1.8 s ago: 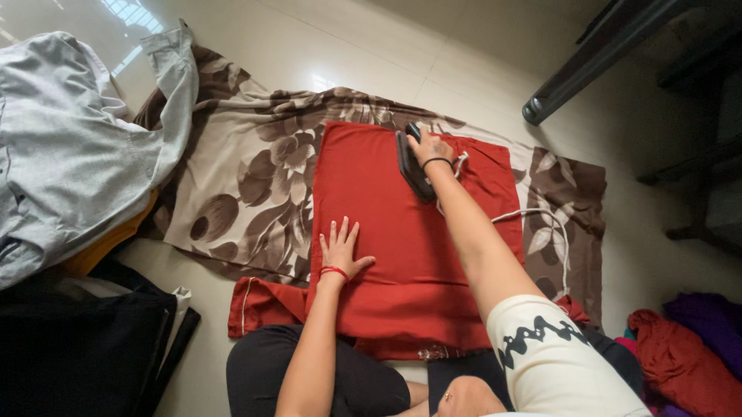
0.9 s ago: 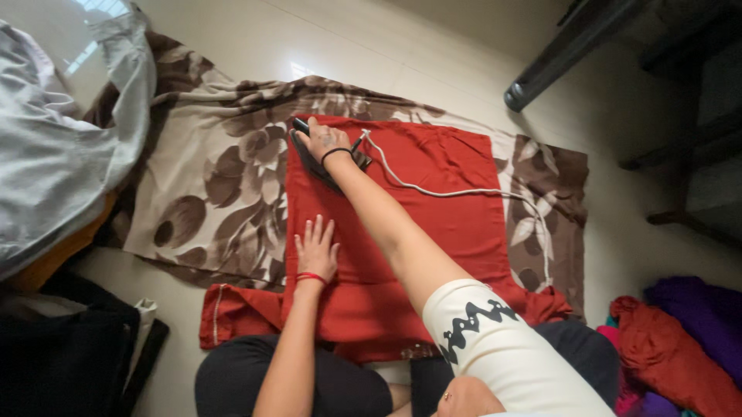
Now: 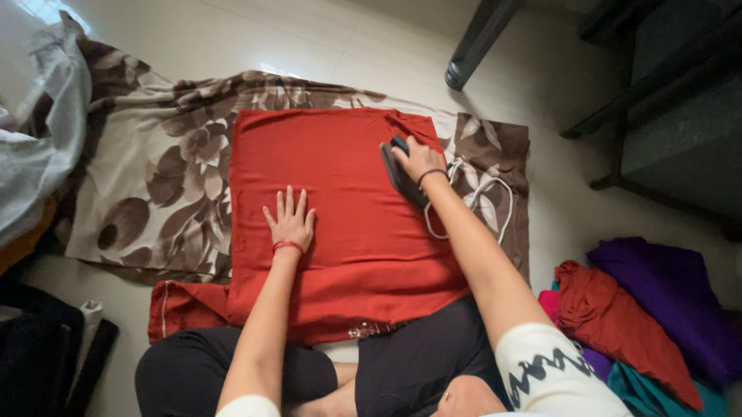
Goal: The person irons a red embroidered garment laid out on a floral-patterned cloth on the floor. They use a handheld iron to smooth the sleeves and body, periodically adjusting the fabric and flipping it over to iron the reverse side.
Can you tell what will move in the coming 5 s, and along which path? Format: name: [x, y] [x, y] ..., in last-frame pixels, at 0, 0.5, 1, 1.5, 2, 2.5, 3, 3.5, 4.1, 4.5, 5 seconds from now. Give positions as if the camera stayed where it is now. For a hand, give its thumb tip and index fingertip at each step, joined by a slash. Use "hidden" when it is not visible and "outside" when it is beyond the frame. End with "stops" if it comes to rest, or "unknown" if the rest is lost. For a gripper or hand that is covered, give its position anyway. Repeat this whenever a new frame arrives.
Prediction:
dark handheld iron: [403, 171] [406, 159] [415, 173] [414, 191] [423, 138] [416, 183] [401, 139] [386, 175] [369, 139] [355, 189] [340, 148]
right hand: [394, 150]/[410, 146] [398, 139]/[413, 135] [410, 146]/[428, 145] [410, 158]/[420, 167] [419, 111]/[430, 119] [411, 152]/[421, 161] [395, 106]/[402, 117] [379, 143]/[389, 153] [361, 108]/[370, 118] [347, 158]/[360, 167] [336, 112]/[346, 124]

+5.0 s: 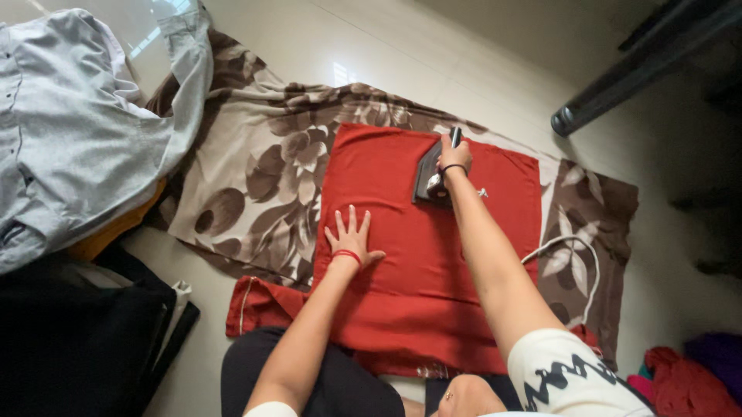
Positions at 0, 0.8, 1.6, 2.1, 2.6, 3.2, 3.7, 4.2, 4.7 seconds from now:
dark handheld iron: [437, 170] [412, 222] [427, 163] [432, 221] [357, 165] [435, 162] [518, 194] [491, 192] [382, 174]
left hand: [383, 259]/[367, 212] [367, 256]/[347, 205] [364, 254]/[349, 207] [347, 229]/[347, 229] [344, 229]/[345, 233] [344, 230]/[341, 232] [351, 234]/[340, 234] [383, 250]/[371, 206] [382, 244]/[343, 201]
right hand: [443, 134]/[450, 148] [415, 186]/[420, 197] [414, 133]/[427, 143] [411, 210]/[420, 204] [330, 146]/[350, 148] [428, 127]/[447, 137] [525, 155]/[540, 171] [502, 149]/[512, 169] [371, 134]/[387, 151]

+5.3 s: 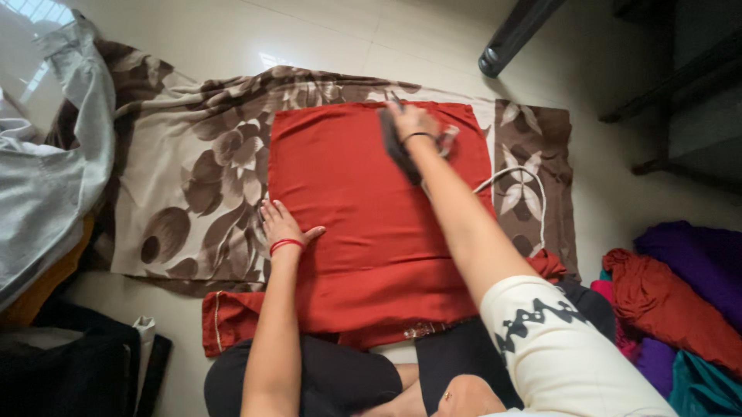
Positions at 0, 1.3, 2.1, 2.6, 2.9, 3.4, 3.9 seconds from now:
dark handheld iron: [402, 141] [543, 176] [556, 158] [542, 167] [545, 164] [551, 167] [551, 167]
red embroidered garment: [377, 226] [377, 226] [377, 226] [377, 226] [377, 226] [421, 202] [421, 228]
left hand: [324, 231]/[270, 199] [376, 244]/[363, 219] [372, 243]/[358, 217] [372, 247]/[359, 221] [308, 239]/[282, 228] [385, 265]/[389, 260] [322, 284]/[290, 255]
right hand: [390, 103]/[407, 116] [503, 152]/[513, 150] [492, 165]/[529, 159] [495, 163]/[544, 170] [503, 163]/[533, 170] [396, 233]/[389, 217] [501, 158]/[497, 154]

